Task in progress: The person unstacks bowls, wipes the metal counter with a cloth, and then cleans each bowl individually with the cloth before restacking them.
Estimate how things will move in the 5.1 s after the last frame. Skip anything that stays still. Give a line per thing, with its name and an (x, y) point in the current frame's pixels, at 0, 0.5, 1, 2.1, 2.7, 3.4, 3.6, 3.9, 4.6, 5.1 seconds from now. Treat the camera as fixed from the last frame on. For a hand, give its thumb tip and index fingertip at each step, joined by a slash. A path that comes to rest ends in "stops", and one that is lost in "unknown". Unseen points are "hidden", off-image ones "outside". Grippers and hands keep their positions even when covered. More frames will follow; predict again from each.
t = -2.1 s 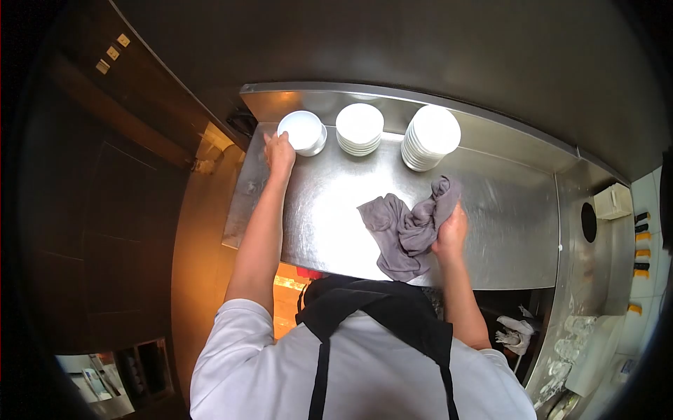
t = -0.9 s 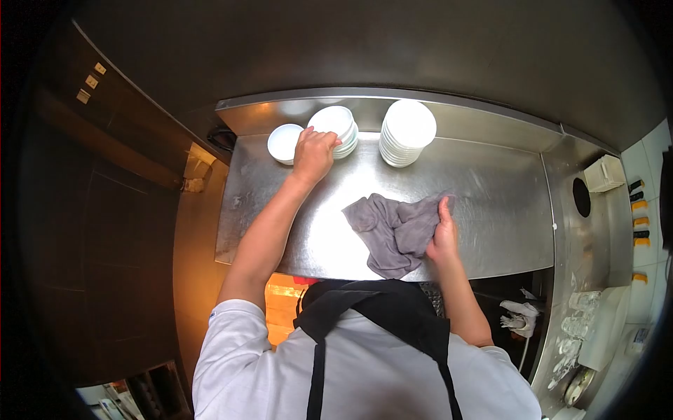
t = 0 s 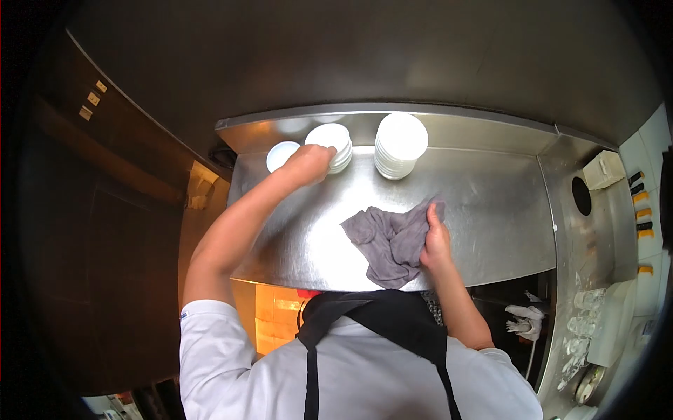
grey cloth: (391, 241) (396, 237) (393, 250) (393, 242) (390, 224) (403, 239) (401, 231) (393, 222) (379, 233) (377, 237)
white bowl: (327, 141) (351, 179) (389, 203) (364, 214) (368, 225) (419, 176) (434, 185) (404, 206) (390, 227) (395, 210)
left hand: (322, 161)/(326, 158) (333, 178)/(339, 184) (374, 201)/(375, 211) (335, 189)/(368, 187) (363, 202)/(372, 200) (400, 248)/(403, 229) (376, 231)/(383, 224) (386, 215)/(390, 198) (378, 204)/(392, 208) (386, 217)/(388, 206)
right hand: (434, 203)/(416, 207) (430, 213)/(417, 210) (409, 207)/(387, 204) (404, 199)/(401, 198) (361, 261)/(369, 234) (428, 178)/(424, 176) (438, 192)/(438, 185) (396, 218)/(404, 206) (375, 253)/(386, 233) (387, 228)/(394, 215)

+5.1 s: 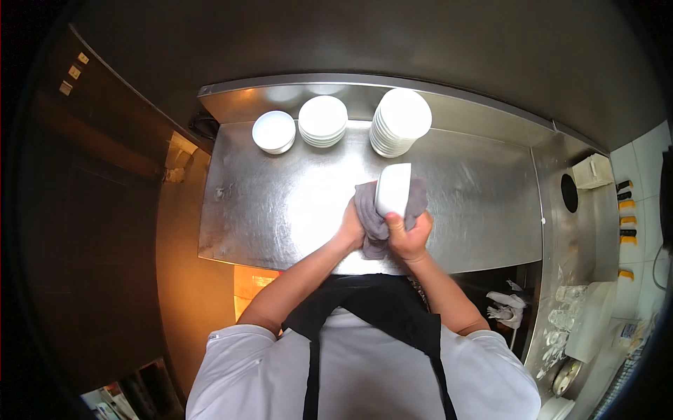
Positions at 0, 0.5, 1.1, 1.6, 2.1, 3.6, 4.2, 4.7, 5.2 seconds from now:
grey cloth: (373, 218) (384, 236) (399, 198) (403, 243) (404, 221) (408, 223) (407, 224) stops
white bowl: (393, 191) (400, 198) (393, 206) (395, 204) (272, 127) stops
left hand: (383, 198)/(383, 186) (369, 181)/(385, 172) (379, 211)/(387, 203) (398, 247)/(399, 231) (286, 147)/(283, 145) (285, 116)/(286, 120) (254, 108)/(261, 109) (203, 160)/(198, 166) (304, 138)/(304, 123)
right hand: (388, 211)/(395, 196) (438, 191)/(416, 189) (388, 207)/(394, 189) (412, 175)/(387, 181) (460, 172)/(434, 167) (470, 184)/(443, 181) (468, 186)/(442, 182) (462, 185)/(438, 180) (460, 183)/(433, 180)

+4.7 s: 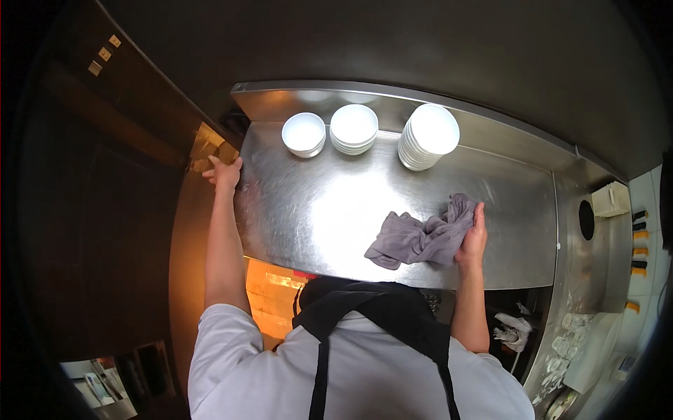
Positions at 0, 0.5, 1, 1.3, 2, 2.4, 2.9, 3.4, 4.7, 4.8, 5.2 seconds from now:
grey cloth: (423, 237) (421, 237) (426, 241) (427, 230) (411, 246) (399, 218) (418, 204) (394, 223) (425, 235) (411, 236) (408, 253)
white bowl: (354, 124) (354, 124) (356, 123) (381, 168) (406, 202) (390, 192) (381, 203) (382, 206) (439, 185) (438, 194) (417, 215)
left hand: (231, 154)/(226, 160) (334, 144)/(336, 129) (352, 132)/(352, 132) (373, 164)/(371, 169) (380, 179)/(389, 186) (385, 170)/(403, 169) (371, 174)/(401, 182) (382, 187)/(397, 188) (407, 234)/(411, 224) (391, 214)/(386, 195) (393, 205)/(413, 200)
right hand: (482, 203)/(460, 197) (481, 202)/(455, 197) (492, 215)/(466, 208) (458, 206)/(441, 205) (444, 184)/(421, 185) (379, 239)/(380, 223) (395, 220)/(406, 187) (375, 238)/(374, 230) (452, 202)/(452, 186) (455, 208)/(452, 189) (447, 197)/(429, 195)

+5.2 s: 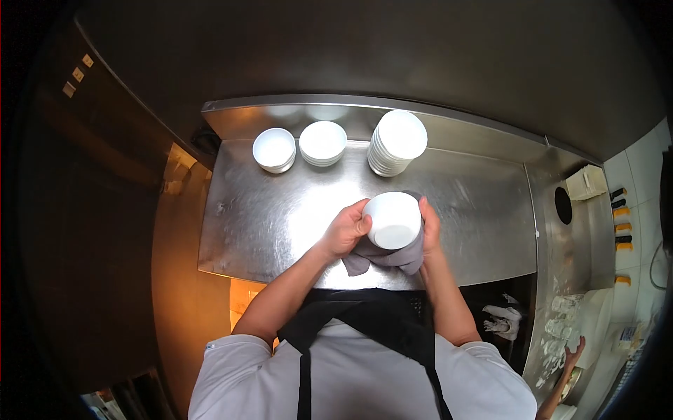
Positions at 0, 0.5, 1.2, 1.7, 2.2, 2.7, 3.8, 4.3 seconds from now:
grey cloth: (387, 257) (391, 220) (379, 242) (391, 242) (395, 243) (397, 245) (401, 251) (403, 246)
white bowl: (392, 219) (373, 210) (283, 150) (271, 144) stops
white bowl: (323, 141) (323, 141) (323, 141) (323, 141) (322, 139) (322, 133) (406, 226) (388, 210)
left hand: (368, 212)/(387, 205) (377, 221)/(382, 213) (301, 175)/(296, 163) (285, 162)/(281, 159) (327, 163)/(323, 162) (330, 149)/(324, 151) (401, 256)/(406, 246) (375, 222)/(388, 203)
right hand: (420, 200)/(402, 199) (386, 220)/(389, 210) (412, 199)/(393, 203) (439, 199)/(419, 201) (446, 201)/(428, 203) (450, 204)/(429, 205) (420, 196)/(400, 199) (429, 194)/(420, 195)

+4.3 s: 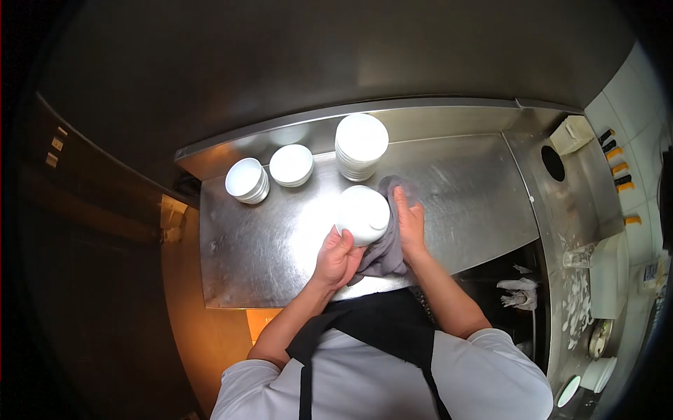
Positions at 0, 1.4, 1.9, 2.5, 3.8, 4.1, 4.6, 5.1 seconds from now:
grey cloth: (386, 247) (380, 234) (363, 229) (359, 253) (384, 244) (364, 219) (365, 242) (373, 238)
white bowl: (362, 215) (333, 226) (344, 232) (332, 223) (351, 218) (352, 230) (268, 175) (240, 177)
left hand: (347, 230)/(358, 208) (310, 206)/(343, 202) (336, 212)/(344, 208) (312, 198)/(340, 200) (335, 216)/(349, 210) (359, 229)/(362, 223) (291, 202)/(294, 195) (262, 186)/(257, 183)
right hand: (398, 189)/(392, 192) (421, 200)/(399, 193) (338, 274)/(334, 241) (361, 251)/(378, 240) (408, 184)/(411, 185) (353, 222)/(361, 201) (380, 198)/(359, 206) (402, 189)/(375, 198)

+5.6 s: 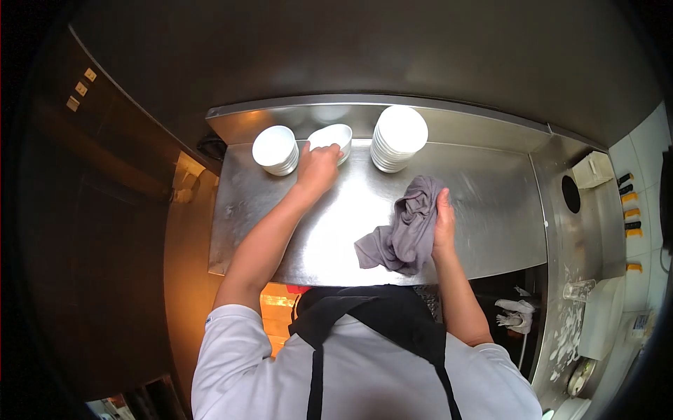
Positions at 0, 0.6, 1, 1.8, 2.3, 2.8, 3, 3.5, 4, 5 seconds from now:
grey cloth: (405, 231) (401, 224) (403, 217) (409, 244) (387, 205) (381, 222) (385, 227) (397, 222) (384, 246) (387, 248)
white bowl: (330, 140) (392, 209) (395, 211) (406, 204) (374, 220) (366, 210) (370, 207) (368, 211) (376, 217) (385, 184)
left hand: (340, 154)/(335, 156) (394, 232)/(394, 230) (396, 232)/(394, 230) (370, 199)/(375, 186) (359, 189)/(385, 194) (349, 177)/(367, 186) (346, 188)/(358, 182) (343, 183)/(376, 191) (355, 190)/(375, 195) (381, 220)/(383, 208)
right hand: (447, 190)/(418, 192) (401, 185)/(392, 188) (406, 192)/(396, 192) (418, 198)/(412, 193) (376, 255)/(382, 228) (354, 248)/(364, 222) (361, 228)/(369, 217) (382, 237)/(393, 211) (379, 219)/(382, 208) (402, 200)/(378, 206)

